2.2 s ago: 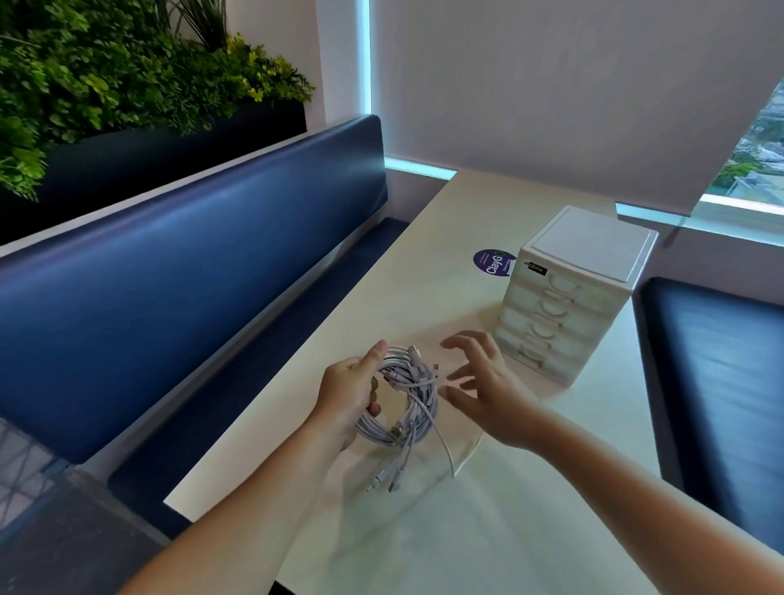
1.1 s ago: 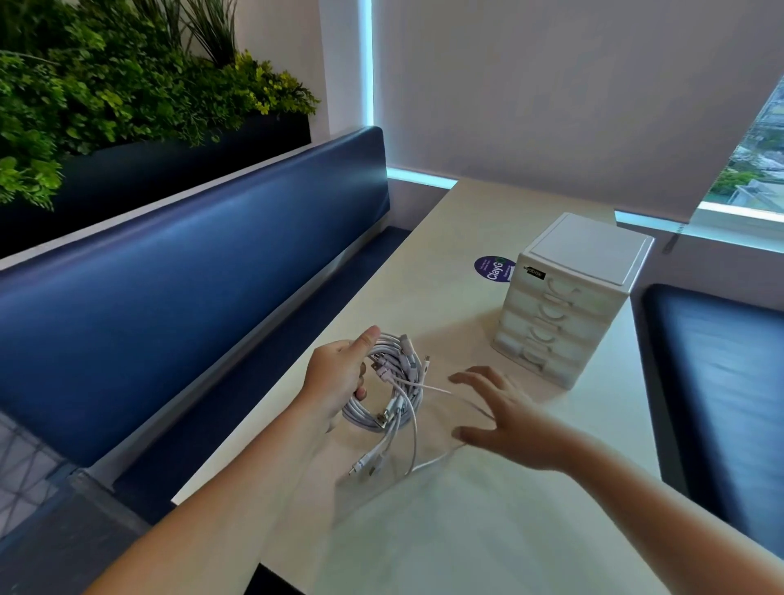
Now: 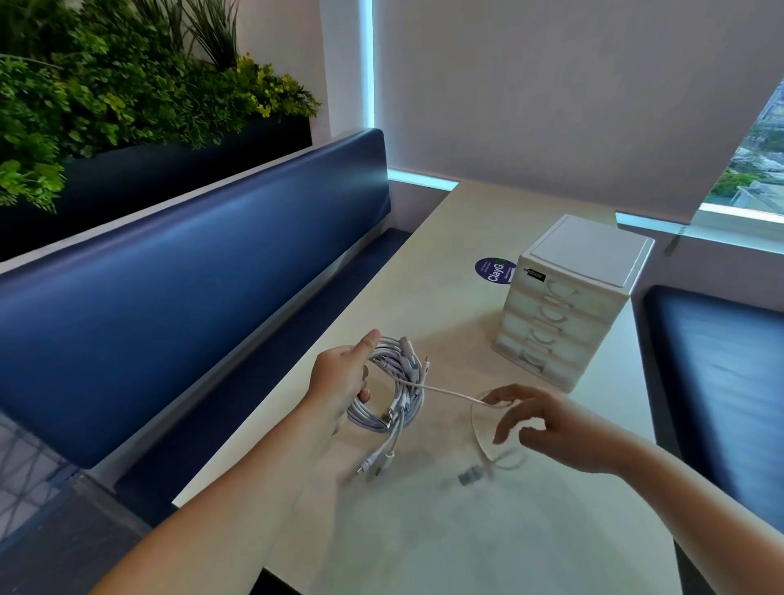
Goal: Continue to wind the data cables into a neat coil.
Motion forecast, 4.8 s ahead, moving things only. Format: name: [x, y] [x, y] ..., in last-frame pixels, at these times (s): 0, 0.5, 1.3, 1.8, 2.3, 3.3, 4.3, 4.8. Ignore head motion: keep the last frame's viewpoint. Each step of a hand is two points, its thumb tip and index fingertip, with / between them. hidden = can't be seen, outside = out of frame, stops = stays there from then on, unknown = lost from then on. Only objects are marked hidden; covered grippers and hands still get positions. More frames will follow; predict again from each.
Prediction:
bundle of white data cables: [391, 388] [412, 394] [425, 411] [426, 415] [427, 415] [424, 410] [433, 393] [428, 414]
left hand: [377, 332]/[366, 361] [399, 338]/[391, 364] [411, 354]/[408, 380] [414, 355]/[411, 380] [417, 357]/[412, 382] [415, 352]/[423, 375] [399, 337]/[416, 365] [403, 359]/[420, 385]
right hand: [520, 435]/[492, 441] [441, 397]/[460, 412] [453, 390]/[448, 389] [453, 392]/[461, 389] [458, 397]/[459, 388] [478, 352]/[468, 359] [443, 375]/[430, 377] [436, 427]/[432, 408]

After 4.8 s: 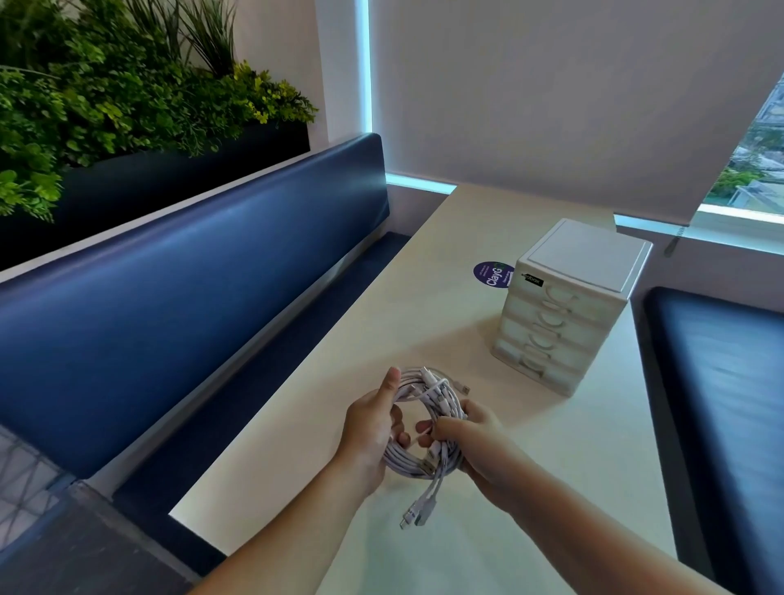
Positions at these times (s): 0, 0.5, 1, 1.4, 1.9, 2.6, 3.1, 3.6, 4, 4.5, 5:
bundle of white data cables: [425, 423] [433, 434] [440, 435] [441, 446] [444, 464] [443, 456] [448, 450] [441, 448] [431, 447] [424, 439] [419, 435]
left hand: [399, 368]/[418, 394] [431, 413]/[427, 378] [437, 402]/[442, 384] [429, 424]/[441, 420] [455, 386]/[451, 445] [445, 445]/[455, 417] [449, 440]/[446, 416] [436, 422]/[439, 420] [433, 426]/[446, 417] [428, 418]/[433, 420] [428, 416]/[422, 418]
right hand: [433, 436]/[429, 417] [445, 435]/[440, 417] [448, 427]/[444, 409] [453, 429]/[446, 417] [446, 445]/[438, 414] [453, 438]/[435, 397] [455, 432]/[437, 389] [450, 425]/[430, 376] [440, 426]/[425, 383] [437, 411]/[428, 371] [436, 402]/[425, 375]

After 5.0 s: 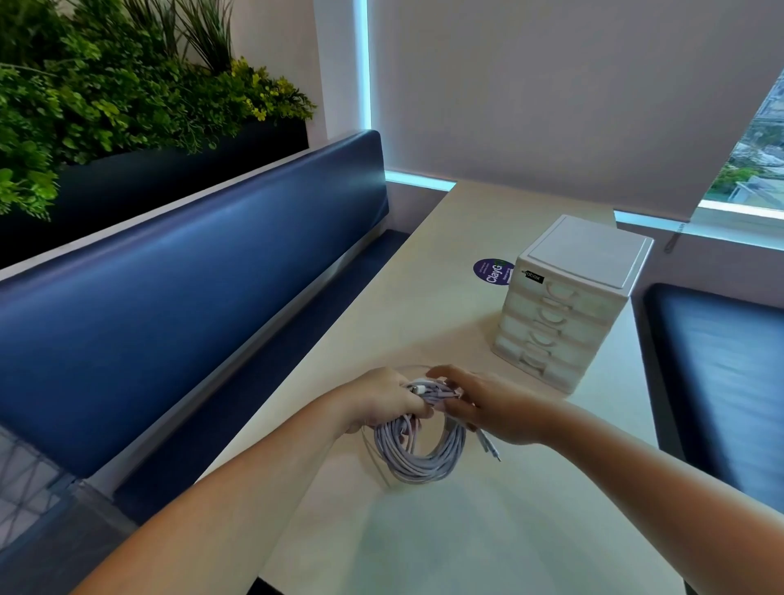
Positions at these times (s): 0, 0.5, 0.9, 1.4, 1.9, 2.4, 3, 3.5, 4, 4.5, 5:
bundle of white data cables: [420, 433] [412, 416] [425, 402] [416, 409] [395, 395] [362, 390] [413, 432] [425, 441] [424, 445] [441, 445] [440, 438]
left hand: [429, 413]/[423, 416] [414, 399]/[414, 397] [446, 391]/[441, 384] [429, 407]/[414, 397] [392, 390]/[383, 382] [372, 379]/[345, 379] [444, 396]/[417, 411] [447, 399]/[431, 412] [440, 350]/[432, 410] [453, 348]/[444, 410] [457, 409]/[446, 412]
right hand: [437, 400]/[426, 373] [452, 401]/[455, 391] [427, 412]/[429, 421] [443, 397]/[451, 424] [447, 393]/[458, 420] [485, 355]/[487, 379] [435, 365]/[436, 372] [453, 356]/[450, 370] [459, 356]/[457, 372] [459, 344]/[457, 359] [457, 337]/[455, 354]

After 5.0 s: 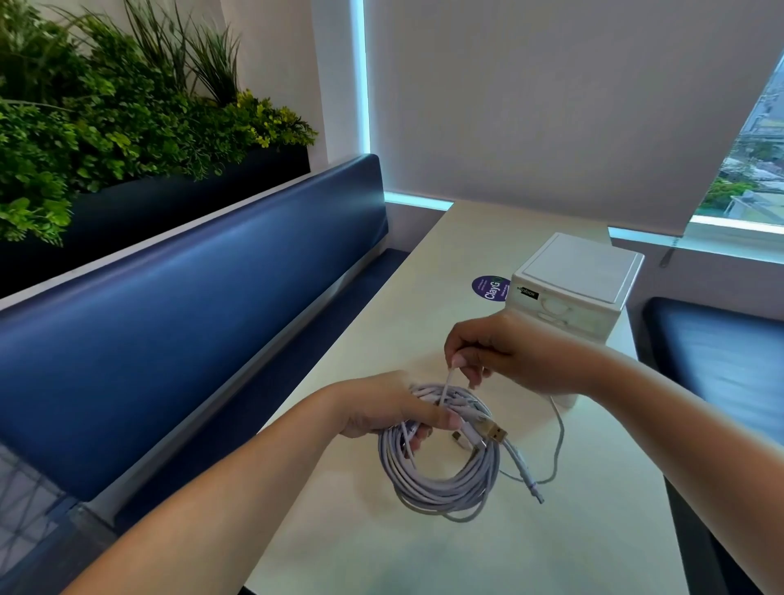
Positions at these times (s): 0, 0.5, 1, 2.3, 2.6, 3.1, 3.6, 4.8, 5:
bundle of white data cables: [440, 451] [434, 436] [439, 431] [452, 375] [459, 384] [448, 409] [449, 401] [414, 382] [413, 384]
left hand: [456, 423]/[445, 426] [449, 416]/[440, 420] [455, 402]/[450, 404] [438, 330]/[437, 356] [444, 343]/[444, 362] [434, 379]/[454, 376] [449, 367]/[456, 361] [432, 353]/[423, 337] [430, 356]/[424, 343]
right hand: [453, 352]/[453, 368] [455, 337]/[452, 352] [463, 339]/[454, 349] [500, 381]/[465, 389] [463, 382]/[478, 388] [454, 396]/[462, 394] [450, 391]/[458, 390] [454, 372]/[464, 404] [459, 385]/[460, 408]

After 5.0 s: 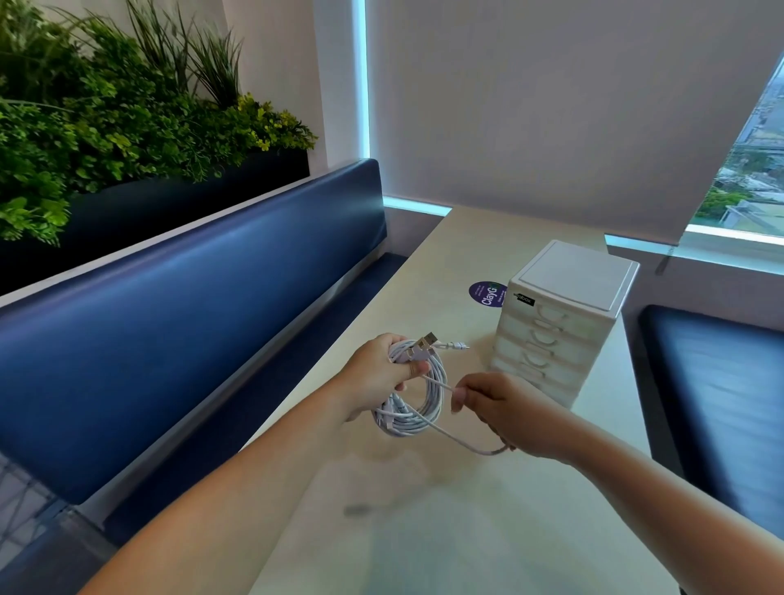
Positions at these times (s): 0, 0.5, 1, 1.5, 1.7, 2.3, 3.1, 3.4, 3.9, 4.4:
bundle of white data cables: [409, 389] [406, 391] [382, 379] [405, 390] [417, 411] [417, 413] [414, 407] [414, 411] [417, 419] [414, 435]
left hand: [427, 361]/[421, 347] [424, 366]/[418, 352] [402, 355]/[394, 339] [421, 362]/[415, 354] [437, 378]/[432, 375] [439, 369]/[432, 374] [432, 360]/[436, 360] [433, 366]/[434, 361] [443, 379]/[439, 368] [440, 385]/[446, 386]
right hand: [455, 390]/[456, 414] [472, 381]/[460, 399] [478, 387]/[472, 408] [435, 383]/[441, 399] [447, 372]/[451, 389] [442, 386]/[438, 387] [452, 378]/[449, 385] [455, 385]/[447, 395] [455, 385]/[460, 392] [452, 362]/[447, 370]

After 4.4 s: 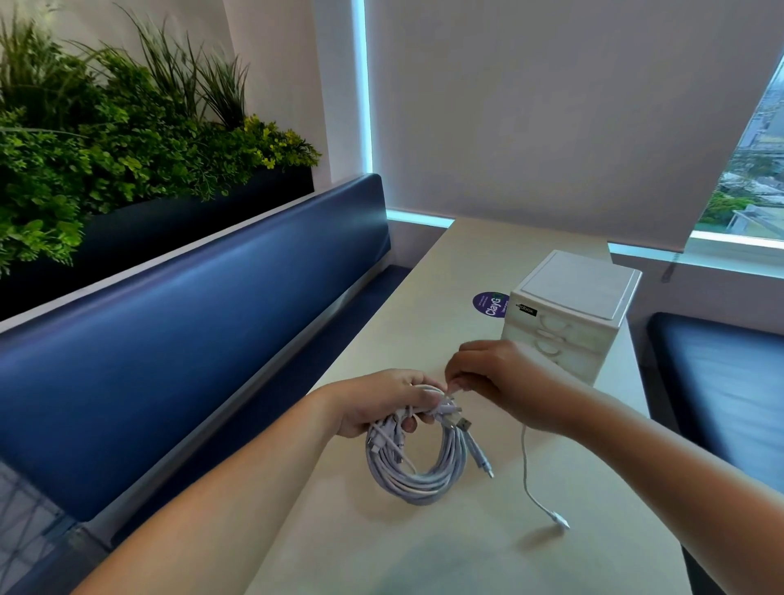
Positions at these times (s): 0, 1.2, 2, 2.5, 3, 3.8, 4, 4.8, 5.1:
bundle of white data cables: [416, 448] [438, 412] [442, 385] [432, 408] [426, 406] [423, 416] [411, 414] [407, 433] [415, 433]
left hand: [441, 397]/[448, 398] [452, 347]/[463, 353] [435, 338]/[436, 340] [444, 384]/[441, 380] [442, 376]/[445, 369] [443, 391]/[437, 380] [435, 398]/[424, 379] [423, 406]/[445, 380] [427, 399]/[450, 376]
right hand: [452, 374]/[448, 382] [459, 371]/[459, 367] [462, 378]/[461, 367] [441, 383]/[449, 361] [445, 388]/[439, 379] [439, 388]/[463, 419] [448, 390]/[463, 417] [466, 352]/[457, 367] [466, 351]/[455, 358]

